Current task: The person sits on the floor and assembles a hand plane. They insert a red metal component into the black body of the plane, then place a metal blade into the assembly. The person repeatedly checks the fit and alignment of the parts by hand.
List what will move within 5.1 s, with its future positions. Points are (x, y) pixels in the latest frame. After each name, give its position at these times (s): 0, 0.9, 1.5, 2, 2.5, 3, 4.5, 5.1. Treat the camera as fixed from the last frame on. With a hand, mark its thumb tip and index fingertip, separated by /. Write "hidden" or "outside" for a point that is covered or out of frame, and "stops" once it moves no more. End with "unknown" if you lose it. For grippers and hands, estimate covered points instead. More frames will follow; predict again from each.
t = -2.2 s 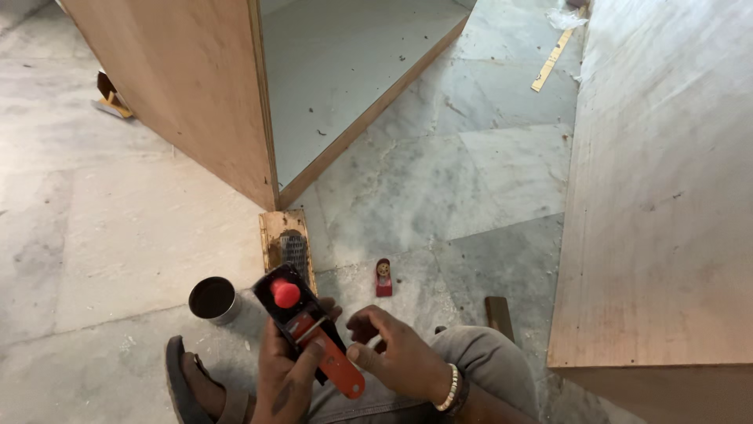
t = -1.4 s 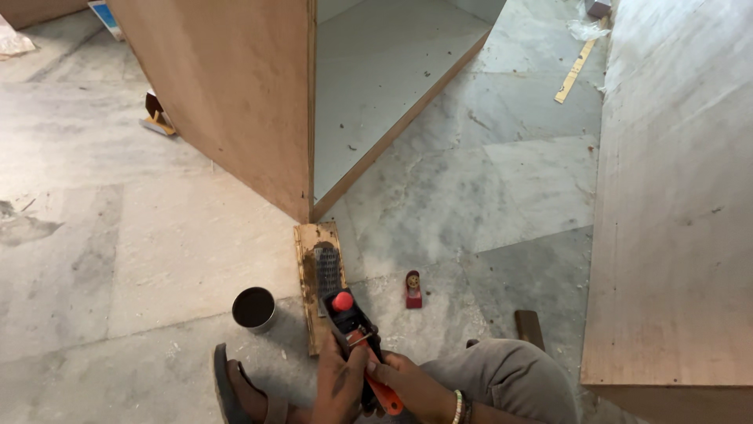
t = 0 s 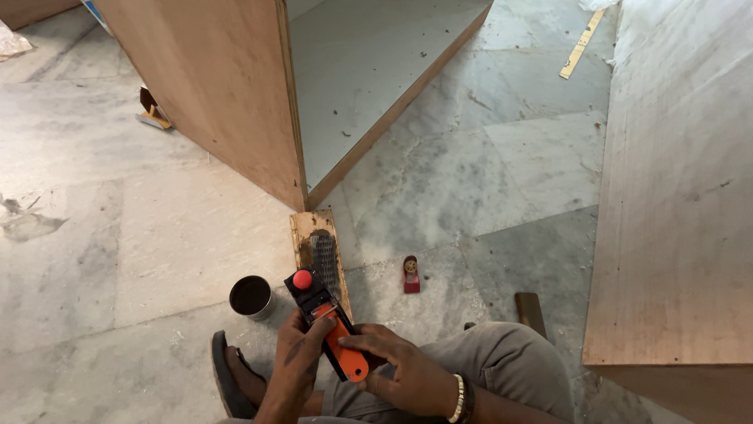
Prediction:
orange plane blade: (344, 349) (342, 343) (354, 343) (356, 346) (356, 345) (356, 341) stops
left hand: (328, 319)/(328, 312) (328, 317)/(328, 314) (338, 319)/(338, 315) (339, 322)/(340, 315) (339, 320)/(338, 317) (320, 305)/(334, 315) (316, 304)/(332, 311) (312, 307)/(330, 311)
right hand: (359, 383)/(344, 339) (356, 388)/(354, 355) (354, 383)/(352, 339) (355, 386)/(354, 343) (357, 382)/(355, 342) (359, 377)/(355, 338) (357, 372)/(354, 332) (355, 375)/(352, 328)

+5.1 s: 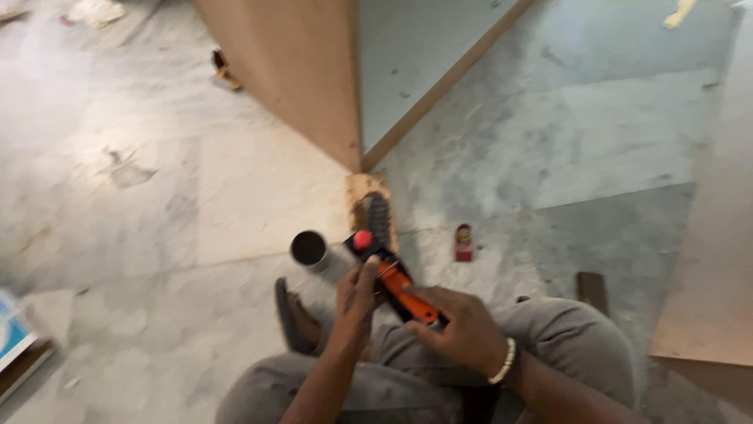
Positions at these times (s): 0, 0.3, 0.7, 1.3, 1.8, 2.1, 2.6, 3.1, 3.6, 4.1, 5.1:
black hand plane body with red knob: (384, 269) (369, 268) (365, 272) (371, 264) (372, 262) (372, 263) (374, 265) (373, 264) (362, 263) (356, 258) (355, 256)
orange plane blade: (407, 293) (396, 289) (391, 294) (398, 285) (398, 282) (392, 278) (391, 278) (390, 278) (379, 275) (380, 275) (375, 271)
red lever cap with brass wheel: (464, 243) (464, 243) (464, 243) (463, 247) (470, 153) (480, 151) (501, 147) (490, 154) (452, 203) (410, 271) (405, 273)
left hand: (370, 261)/(386, 267) (357, 260)/(373, 263) (354, 265)/(370, 267) (382, 269)/(378, 264) (382, 265)/(376, 262) (375, 262)/(376, 259) (375, 264)/(377, 259) (375, 264)/(376, 259) (362, 260)/(363, 254) stops
right hand: (408, 328)/(407, 284) (488, 222)/(480, 200) (453, 231)/(458, 203) (464, 241)/(461, 230) (487, 155)/(480, 163) (497, 150)/(482, 161) (512, 143)/(494, 152) (489, 154)/(474, 159) (429, 229)/(438, 227) (400, 301)/(382, 268) (395, 294)/(384, 277)

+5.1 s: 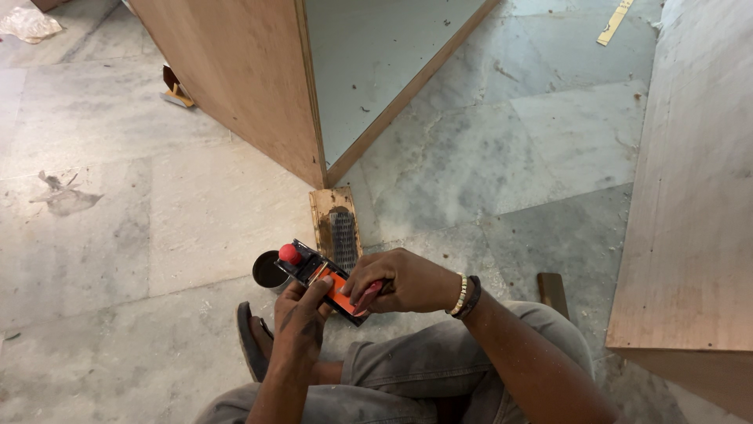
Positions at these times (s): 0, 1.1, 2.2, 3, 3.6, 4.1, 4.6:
black hand plane body with red knob: (320, 278) (321, 277) (323, 278) (322, 282) (308, 292) stops
orange plane blade: (341, 292) (344, 292) (346, 291) (345, 293) (345, 305) stops
red lever cap with brass wheel: (371, 293) (376, 292) (377, 292) (375, 293) (361, 262) (344, 279) (348, 265)
left hand: (325, 278)/(326, 275) (328, 280)/(327, 274) (330, 280)/(328, 274) (329, 282)/(327, 276) (321, 295)/(310, 287) (320, 297)/(312, 283) (315, 292)/(312, 286)
right hand: (362, 315)/(350, 299) (367, 313)/(356, 298) (374, 313)/(359, 296) (374, 312)/(359, 298) (366, 264)/(357, 272) (356, 283)/(342, 266) (365, 264)/(349, 252)

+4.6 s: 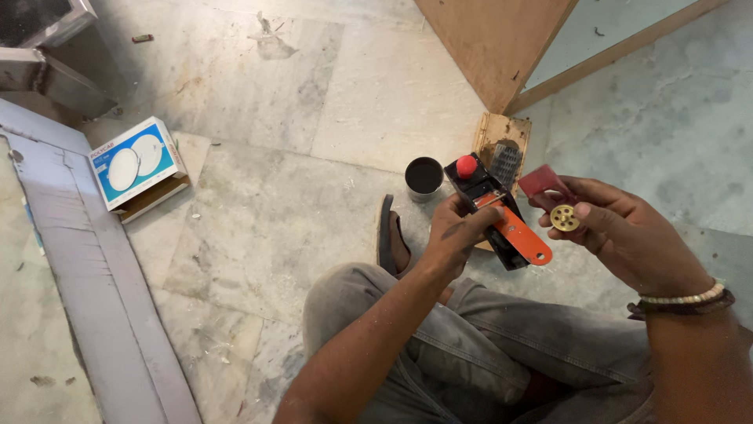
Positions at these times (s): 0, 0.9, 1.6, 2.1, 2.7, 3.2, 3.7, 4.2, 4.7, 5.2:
orange plane blade: (520, 234) hidden hidden hidden hidden hidden (541, 234) (541, 231) (543, 234) (545, 238)
red lever cap with brass wheel: (552, 197) (519, 232) (518, 230) (520, 228) (517, 225) (515, 214) (512, 213) (511, 210) (510, 209) (511, 217)
left hand: (497, 207)/(493, 200) (483, 194)/(500, 202) (487, 199)/(500, 207) (486, 199)/(499, 209) (488, 197)/(500, 200) (472, 193)/(486, 202) (472, 192)/(486, 202) (470, 190)/(485, 199) (475, 189)/(488, 196) (477, 198)/(489, 206)
right hand: (578, 204)/(556, 183) (512, 251)/(517, 221) (511, 248)/(517, 218) (520, 255)/(528, 210) (515, 255)/(519, 218) (504, 238)/(520, 188) (513, 239)/(547, 164) (523, 235)/(539, 172) (514, 234)/(520, 198) (518, 241)/(520, 204)

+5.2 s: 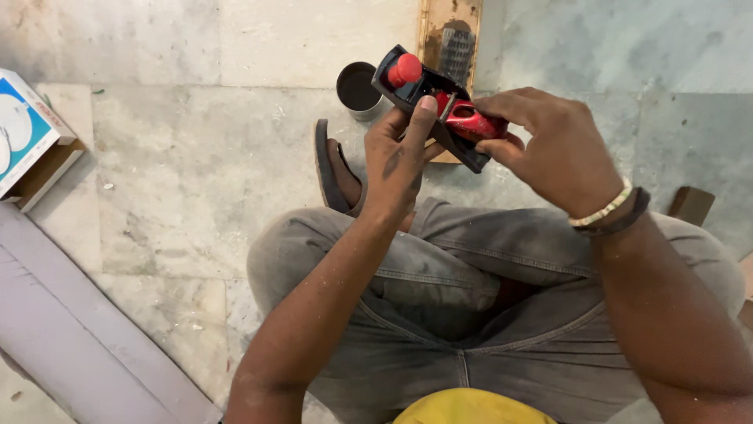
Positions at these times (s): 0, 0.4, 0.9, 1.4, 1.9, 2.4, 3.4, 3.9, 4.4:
black hand plane body with red knob: (435, 106) (439, 110) (447, 109) (445, 111) (439, 105) (437, 111) (445, 99) (454, 99) (446, 105)
orange plane blade: (511, 138) (513, 142) (514, 140) (516, 139) (517, 132) (506, 146) hidden hidden (506, 156)
red lever cap with brass wheel: (469, 119) (473, 123) (488, 121) (483, 120) (470, 117) (465, 125) (481, 118) (485, 120) (476, 130)
left hand: (425, 101)/(442, 108) (433, 106)/(448, 114) (436, 106)/(450, 123) (436, 108)/(453, 115) (431, 105)/(447, 109) (420, 103)/(445, 105) (457, 118)/(452, 89) (446, 122)/(448, 81) (455, 117)/(456, 108)
right hand: (479, 148)/(478, 99) (479, 147)/(480, 104) (481, 145)/(489, 77) (490, 145)/(492, 59) (488, 144)/(485, 102) (467, 167)/(468, 96) (479, 144)/(487, 98) (470, 141)/(478, 89) (472, 147)/(475, 108)

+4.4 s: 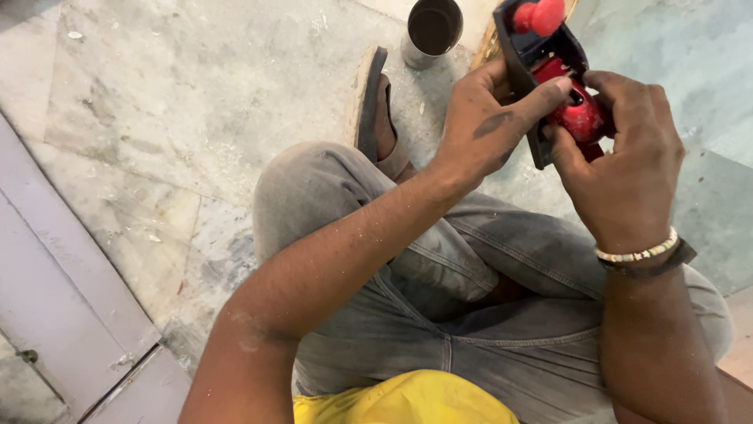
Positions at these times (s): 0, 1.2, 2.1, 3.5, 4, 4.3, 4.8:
black hand plane body with red knob: (549, 73) (525, 58) (535, 56) (532, 48) (600, 44) (596, 57) (577, 46)
orange plane blade: (591, 150) hidden hidden (570, 128) hidden hidden hidden
red lever cap with brass wheel: (576, 111) (564, 100) (566, 100) (556, 93) hidden hidden hidden
left hand: (560, 88)/(553, 81) (538, 69)/(529, 69) (544, 76)/(542, 67) (542, 66)/(535, 63) (658, 82)/outside (648, 96)/(561, 31) (626, 83)/(551, 20)
right hand: (560, 128)/(592, 85) (546, 129)/(603, 58) (541, 133)/(597, 54) (535, 121)/(588, 55) (609, 119)/(569, 94) (602, 130)/(552, 112) (597, 113)/(565, 115)

